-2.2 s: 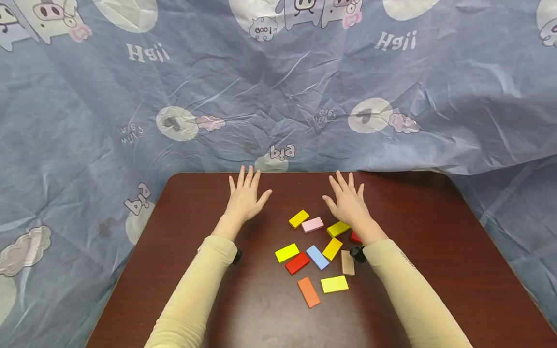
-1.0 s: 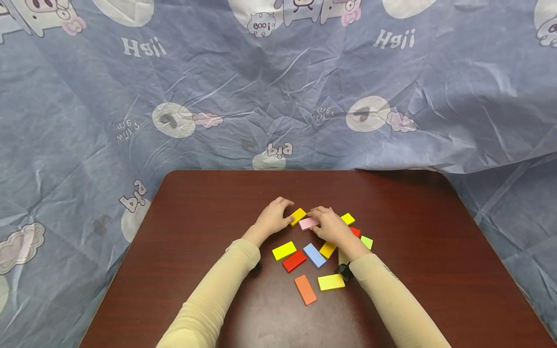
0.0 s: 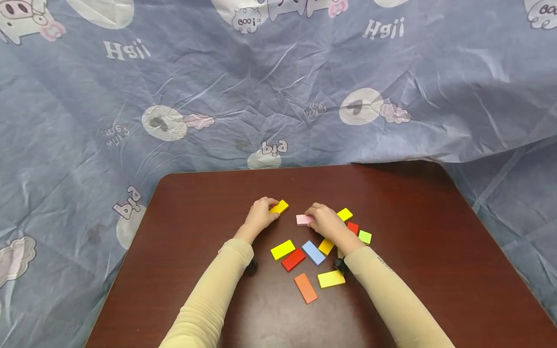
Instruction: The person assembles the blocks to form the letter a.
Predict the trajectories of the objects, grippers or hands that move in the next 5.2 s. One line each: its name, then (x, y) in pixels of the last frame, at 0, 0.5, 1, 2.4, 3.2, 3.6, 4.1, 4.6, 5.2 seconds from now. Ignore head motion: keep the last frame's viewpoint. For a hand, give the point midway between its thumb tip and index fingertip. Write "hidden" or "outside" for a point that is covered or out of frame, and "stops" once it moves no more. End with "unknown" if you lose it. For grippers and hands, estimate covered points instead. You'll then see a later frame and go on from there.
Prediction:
pink block: (305, 219) (302, 207) (297, 204) stops
long yellow block: (343, 215) (343, 215) (343, 215) (328, 203) (317, 217) stops
left hand: (285, 209) (284, 208) (284, 208) (284, 208) (284, 208) (284, 207) (284, 207) (285, 207) (291, 246)
right hand: (313, 219) (310, 208) (306, 205) (336, 208) (323, 218) stops

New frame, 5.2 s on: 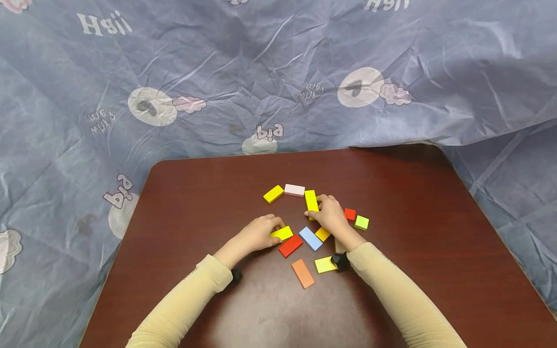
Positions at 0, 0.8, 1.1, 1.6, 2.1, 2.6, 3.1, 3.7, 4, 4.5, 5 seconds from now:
bright yellow block: (282, 234) (292, 223) (294, 222) (293, 222) (293, 222) (293, 222) (295, 222) stops
red rectangular block: (291, 246) (291, 246) (291, 246) (291, 245) (272, 224) (272, 224) stops
left hand: (288, 235) (299, 221) (300, 222) (297, 247) (281, 225) (284, 224) (290, 224) (295, 223) (283, 220) (279, 223) (280, 223)

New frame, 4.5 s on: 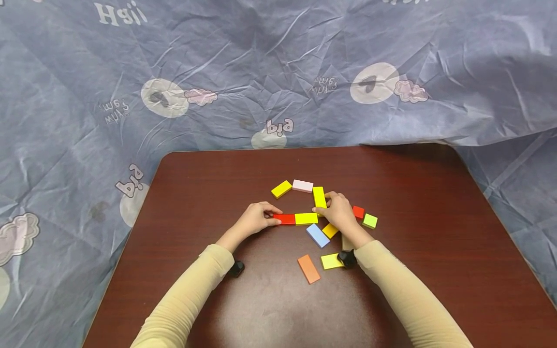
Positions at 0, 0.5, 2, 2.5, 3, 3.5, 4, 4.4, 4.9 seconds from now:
small red cube: (359, 212) hidden (331, 225) (325, 223) stops
left hand: (287, 219) (288, 219) (287, 220) (288, 219) (288, 219) (288, 220) (289, 220) (289, 220) (305, 221)
right hand: (327, 203) (336, 198) (337, 228) (332, 226) (332, 225) (331, 223) (332, 213) stops

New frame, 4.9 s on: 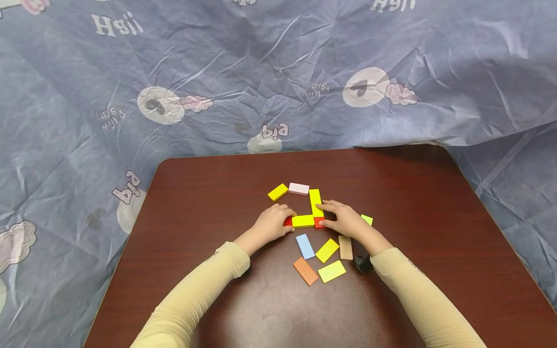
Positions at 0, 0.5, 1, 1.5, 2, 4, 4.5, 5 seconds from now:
light blue block: (305, 246) (305, 246) (305, 246) (307, 248) (304, 242) (264, 238) stops
left hand: (301, 223) (303, 224) (302, 218) (316, 246) (314, 252) (272, 240) (273, 240) (286, 222)

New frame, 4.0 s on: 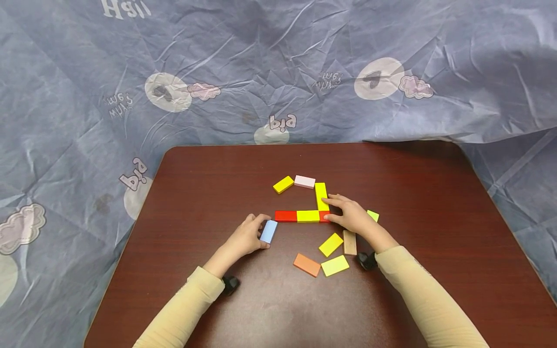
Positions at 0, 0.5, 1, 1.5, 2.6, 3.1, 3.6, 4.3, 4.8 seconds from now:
orange block: (307, 265) (307, 265) (307, 265) (307, 265) (309, 268) (309, 271) (289, 262) (278, 256) (279, 256)
left hand: (277, 233) (278, 233) (291, 216) (294, 218) (316, 260) (312, 268) (294, 260) (285, 256) (284, 242)

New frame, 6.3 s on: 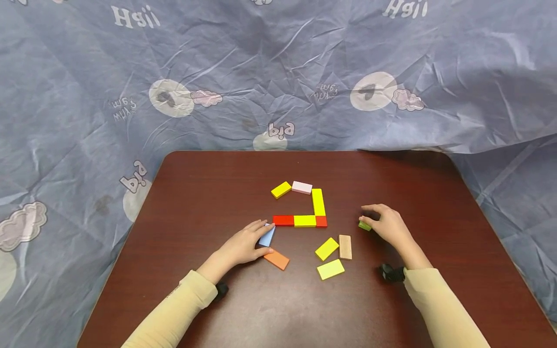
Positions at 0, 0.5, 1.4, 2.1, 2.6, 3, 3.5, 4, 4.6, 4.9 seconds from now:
natural wood block: (346, 246) (346, 246) (345, 246) (325, 241) (324, 239) (324, 238) (324, 236) stops
yellow block: (327, 248) (327, 248) (327, 248) (327, 248) (327, 248) (327, 248) (327, 248) (316, 243) (310, 243) (305, 251)
right hand: (368, 214) (374, 222) (350, 247) (329, 243) (329, 241) (330, 240) (329, 241) (322, 254) (317, 255) (314, 258)

